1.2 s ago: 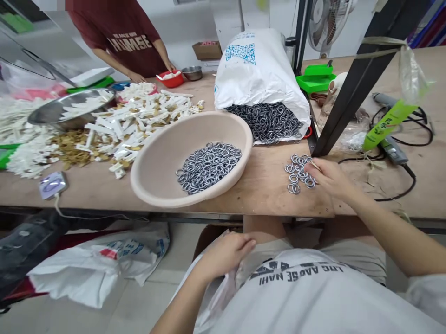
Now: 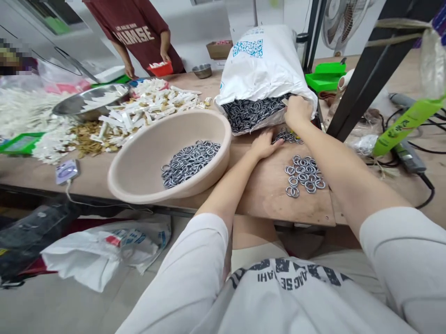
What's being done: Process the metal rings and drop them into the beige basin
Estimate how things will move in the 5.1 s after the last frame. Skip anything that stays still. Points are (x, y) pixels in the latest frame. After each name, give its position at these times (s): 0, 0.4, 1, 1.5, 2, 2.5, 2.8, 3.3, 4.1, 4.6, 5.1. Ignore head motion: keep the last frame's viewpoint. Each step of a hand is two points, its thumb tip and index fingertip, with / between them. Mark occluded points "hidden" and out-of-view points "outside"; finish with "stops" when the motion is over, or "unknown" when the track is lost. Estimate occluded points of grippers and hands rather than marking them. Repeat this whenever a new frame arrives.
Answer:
beige plastic basin: (170, 156) (170, 156) (170, 156) (170, 156) (165, 158) (185, 163) (188, 160) stops
small white-handled blade: hidden hidden (291, 137) (301, 155) (262, 172) (302, 187) (317, 190) (276, 176) hidden hidden hidden
left hand: (283, 140)/(276, 129) (292, 147)/(293, 140) (303, 153)/(301, 154) (277, 169)/(281, 166) (205, 173)/(201, 173) (240, 196)/(242, 186) (278, 195)/(277, 190) (274, 199)/(275, 197) (268, 197)/(268, 194) (284, 105)/(271, 101) (294, 124)/(283, 122)
right hand: (287, 100)/(289, 105) (291, 106)/(292, 106) (296, 137)/(294, 139) (308, 160)/(299, 157) (273, 172)/(264, 169) (302, 187)/(291, 184) (307, 191)/(312, 192) (271, 182)/(281, 179) unknown

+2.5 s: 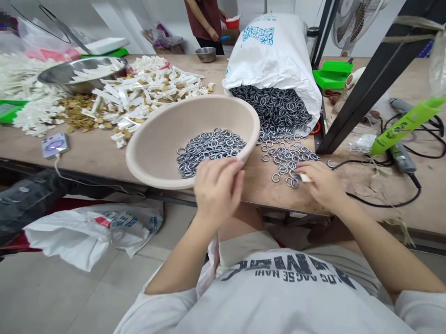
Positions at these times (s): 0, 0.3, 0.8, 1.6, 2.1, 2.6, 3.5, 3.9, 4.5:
small white-handled blade: (303, 177) (317, 180) (278, 165) hidden hidden hidden (287, 130) (315, 176) (303, 187)
left hand: (245, 178)/(248, 169) (279, 183)/(278, 179) (275, 186)/(276, 185) (269, 185)/(269, 182) (291, 97)/(278, 92) (299, 117)/(287, 115) (282, 131)/(280, 126) (277, 170)/(275, 156) (236, 176)/(236, 162)
right hand: (303, 177)/(292, 173) (307, 181)/(311, 182) (273, 171)/(282, 169) unknown

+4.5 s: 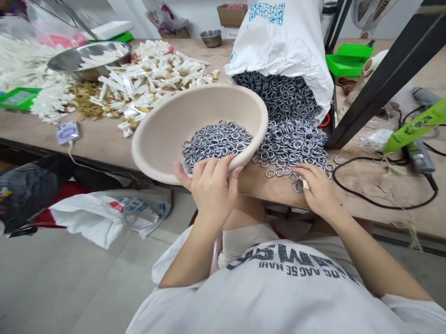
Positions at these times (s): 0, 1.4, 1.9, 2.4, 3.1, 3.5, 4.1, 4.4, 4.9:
small white-handled blade: (305, 184) (309, 177) (296, 181) (305, 184) (313, 175) (296, 189) (309, 179) (306, 187) (294, 192)
small bunch of metal rings: hidden (298, 176) (294, 175) (269, 173) (295, 181) (295, 181) (273, 190) (294, 181) (292, 185)
left hand: (235, 170)/(236, 156) (297, 164)/(294, 181) (297, 165)/(292, 180) (271, 167)/(274, 165) (298, 173)/(295, 189) (300, 176)/(293, 192) (279, 175)/(283, 178) (295, 178)/(294, 190) (296, 176)/(288, 190)
right hand: (305, 182)/(291, 171) (301, 178)/(303, 180) (305, 174)/(308, 184) (300, 185)/(303, 188) (306, 179)/(304, 185) (299, 185)/(310, 196) (297, 177)/(299, 184) (293, 183)/(294, 180) (292, 196)/(301, 204)

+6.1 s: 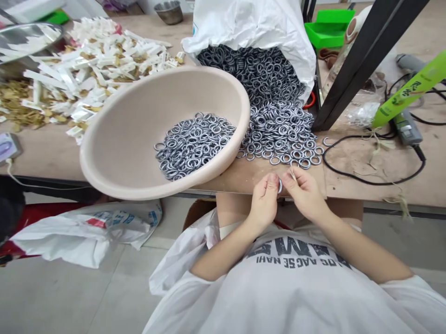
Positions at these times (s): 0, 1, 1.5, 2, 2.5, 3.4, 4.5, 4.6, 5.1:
small white-handled blade: (293, 175) (285, 160) (293, 179) (284, 186) (285, 172) (292, 174) (298, 164) (295, 164) (295, 177)
small bunch of metal rings: (279, 184) (255, 184) (278, 184) (278, 186) (279, 194) (278, 181) (273, 187) (265, 188) (279, 179)
left hand: (273, 173)/(277, 190) (249, 169)/(260, 180) (276, 173)/(279, 186) (276, 177)/(276, 192) (279, 185)/(278, 200) (276, 171)/(277, 187) (274, 175)/(272, 191) (267, 173)/(264, 186) (277, 171)/(279, 180)
right hand: (282, 176)/(289, 186) (279, 164)/(280, 166) (280, 177)/(278, 173) (283, 190)/(298, 200) (286, 173)/(296, 187) (282, 171)/(282, 174) (291, 166)/(297, 166) (292, 166)/(296, 163) (281, 180)/(284, 182)

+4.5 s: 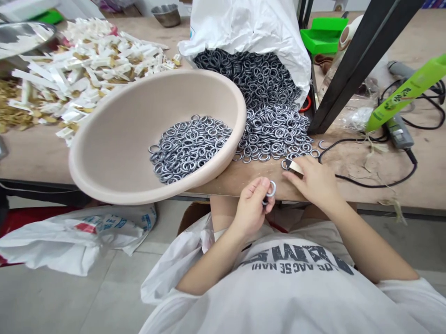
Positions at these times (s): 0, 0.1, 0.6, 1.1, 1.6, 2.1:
small white-handled blade: (294, 167) (292, 167) (291, 180) (279, 189) (292, 167) (296, 188)
small bunch of metal rings: (269, 190) (261, 191) (275, 182) (274, 188) (271, 191) (278, 193)
left hand: (270, 179)/(268, 195) (263, 176)/(260, 190) (273, 174)/(275, 184) (276, 174)/(273, 188) (273, 180)/(272, 194) (283, 180)/(283, 188)
right hand: (288, 169)/(293, 169) (288, 169)/(292, 166) (277, 183)/(280, 185) (277, 196)/(289, 202) (288, 170)/(293, 170) (283, 189)/(283, 189)

